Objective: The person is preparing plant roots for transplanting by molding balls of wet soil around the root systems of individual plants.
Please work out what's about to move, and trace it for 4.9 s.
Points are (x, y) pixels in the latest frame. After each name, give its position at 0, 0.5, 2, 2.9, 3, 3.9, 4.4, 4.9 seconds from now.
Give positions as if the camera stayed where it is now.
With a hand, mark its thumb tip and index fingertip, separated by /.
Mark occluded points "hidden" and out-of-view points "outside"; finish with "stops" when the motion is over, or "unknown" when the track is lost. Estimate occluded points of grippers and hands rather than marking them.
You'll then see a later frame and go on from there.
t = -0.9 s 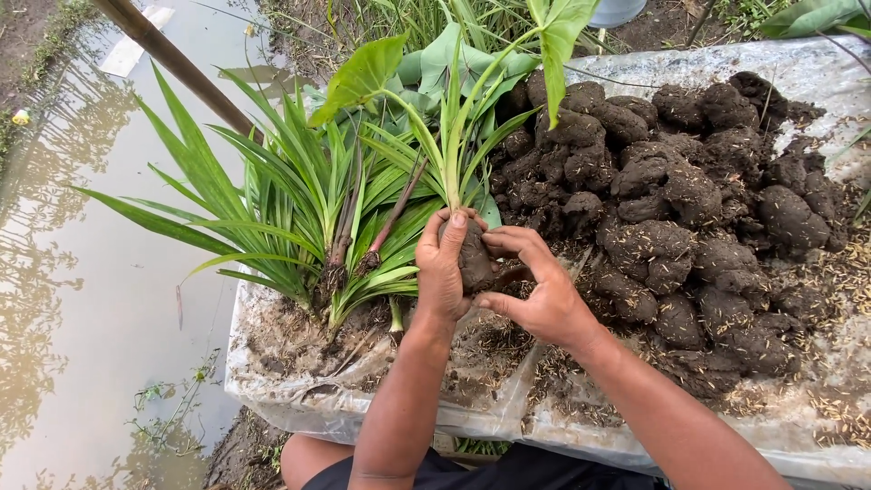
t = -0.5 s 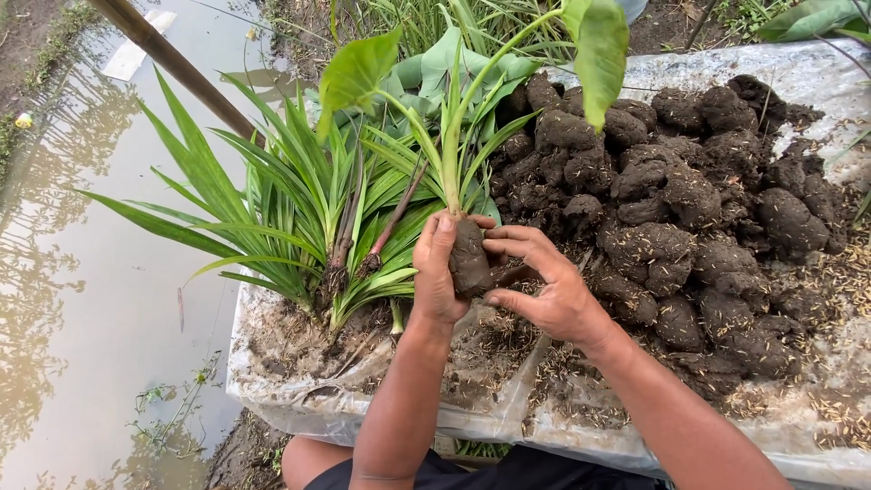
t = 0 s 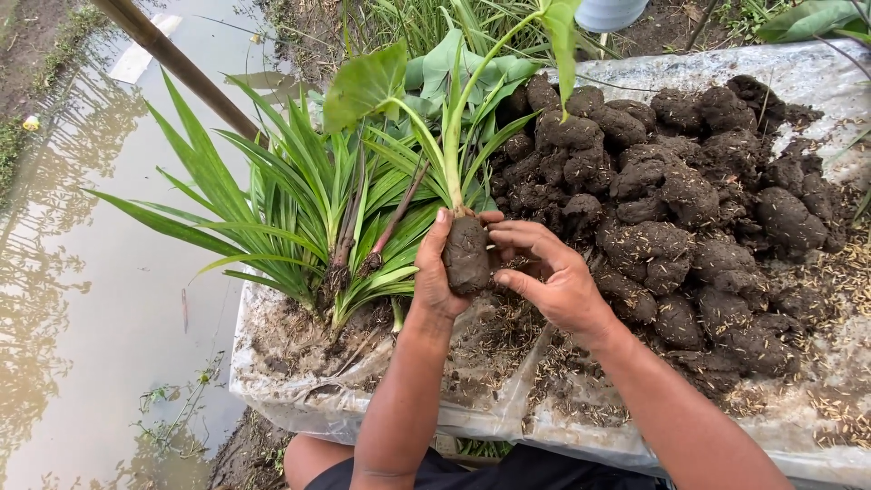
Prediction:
taro plant with soil root ball: (465, 241) (474, 241) (480, 243) (523, 266) (528, 264) (530, 266) (542, 260) (648, 240)
left hand: (445, 209)/(473, 216) (439, 210)/(474, 208) (463, 240)/(479, 226) (505, 261)/(512, 220) (507, 264)/(513, 222) (511, 270)/(515, 234) (467, 253)/(504, 213) (489, 242)/(504, 219)
right hand: (492, 279)/(494, 235) (479, 295)/(496, 223) (490, 286)/(494, 225) (535, 267)/(509, 267) (533, 264)/(506, 263) (534, 270)/(507, 259) (583, 225)/(516, 237) (628, 271)/(653, 219)

